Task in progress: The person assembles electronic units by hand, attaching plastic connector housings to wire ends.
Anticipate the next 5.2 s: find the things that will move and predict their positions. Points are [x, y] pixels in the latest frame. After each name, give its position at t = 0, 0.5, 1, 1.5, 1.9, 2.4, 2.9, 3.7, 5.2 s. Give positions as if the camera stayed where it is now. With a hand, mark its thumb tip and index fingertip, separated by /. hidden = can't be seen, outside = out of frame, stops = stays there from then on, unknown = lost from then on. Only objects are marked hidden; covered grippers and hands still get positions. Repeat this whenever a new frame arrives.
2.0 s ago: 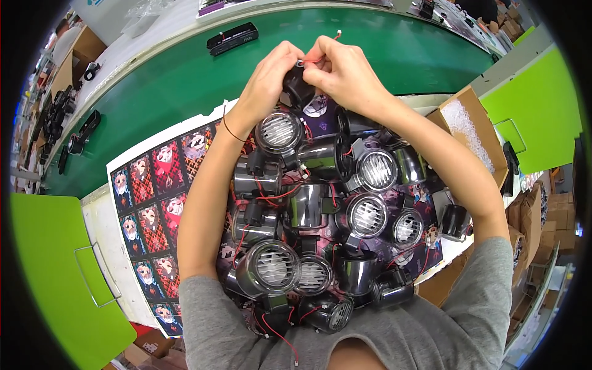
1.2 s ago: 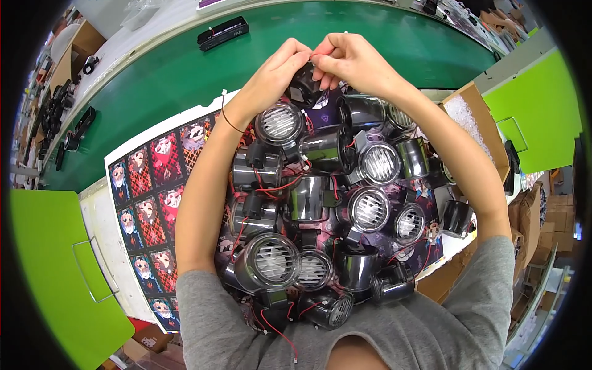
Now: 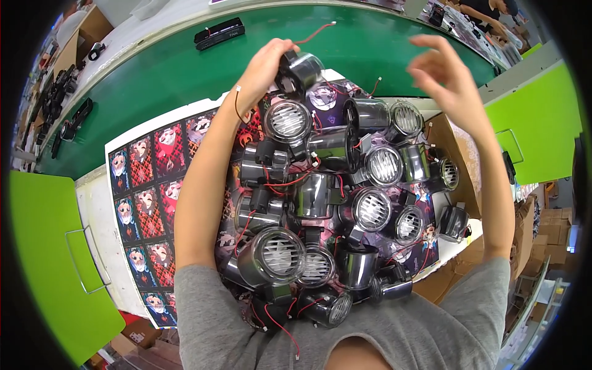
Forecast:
black cylindrical horn unit with red wire: [300, 74] [168, 74] stops
black cylindrical horn unit with red wire: [264, 164] [264, 164] [264, 164] [264, 164] [261, 148] [262, 144] [258, 142] [251, 139] [247, 142]
small translucent plastic connector housing: hidden hidden hidden [427, 109] [308, 67] [297, 66] hidden hidden hidden
left hand: [283, 42]/[293, 51] [259, 58]/[254, 51] [272, 106]/[267, 90] [287, 120]/[293, 120] [293, 85]/[298, 79] [296, 73]/[295, 75] [286, 62]/[291, 64] [238, 149]/[229, 129] [211, 122]/[214, 127]
right hand: [420, 74]/[414, 46] [465, 170]/[465, 168] [471, 157]/[471, 156] [438, 108]/[430, 98] [322, 68]/[313, 55] [309, 64]/[302, 29] [296, 62]/[298, 56] [251, 95]/[246, 82] [220, 128]/[227, 121]

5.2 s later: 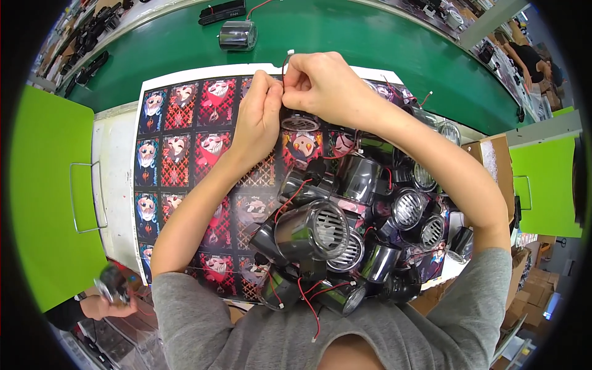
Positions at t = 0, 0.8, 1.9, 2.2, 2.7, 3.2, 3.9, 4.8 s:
black cylindrical horn unit with red wire: [301, 116] [294, 111] [299, 115] [302, 116] [304, 116] [307, 103] hidden [288, 103]
black cylindrical horn unit with silver grille: [114, 284] [114, 284] [114, 284] [114, 284] [114, 284] [124, 233] [160, 107] [229, 66]
left hand: [277, 84]/[276, 91] [270, 83]/[271, 91] [284, 82]/[286, 88] [284, 82]/[286, 87] [291, 76]/[290, 83] [297, 75]/[292, 79] [253, 89]/[239, 72] [278, 93]/[214, 62]
right hand: [286, 92]/[292, 88] [282, 86]/[285, 84] [290, 86]/[299, 89] [291, 84]/[306, 85] [295, 81]/[300, 72] [166, 241]/[164, 217] [188, 99]/[204, 121] [227, 67]/[261, 72]

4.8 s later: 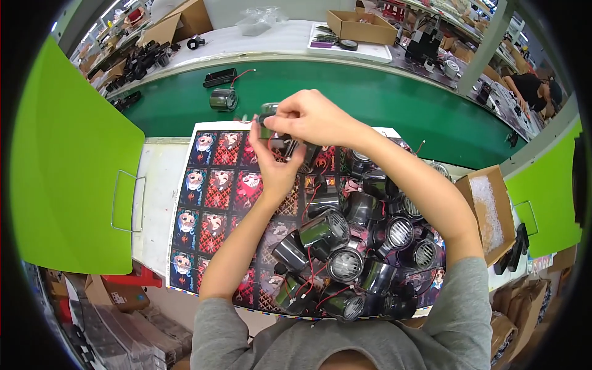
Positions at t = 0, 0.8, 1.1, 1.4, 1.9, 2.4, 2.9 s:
black cylindrical horn unit with red wire: [309, 154] [308, 151] [309, 153] [314, 152] [326, 156] [315, 158] [322, 153]
black cylindrical horn unit with silver grille: [275, 125] [263, 74] stops
left hand: [302, 146]/[257, 118] [296, 139]/[280, 127] [315, 151]/[285, 125] [318, 154]/[286, 122] [310, 164]/[308, 148] [293, 139]/[289, 139] [327, 111]/[331, 112]
right hand: [270, 124]/[291, 130] [362, 124]/[369, 121] [475, 172]/[479, 174] [478, 227]/[480, 227] [495, 209]/[493, 203] [488, 208]/[486, 206] [430, 143]/[426, 137]

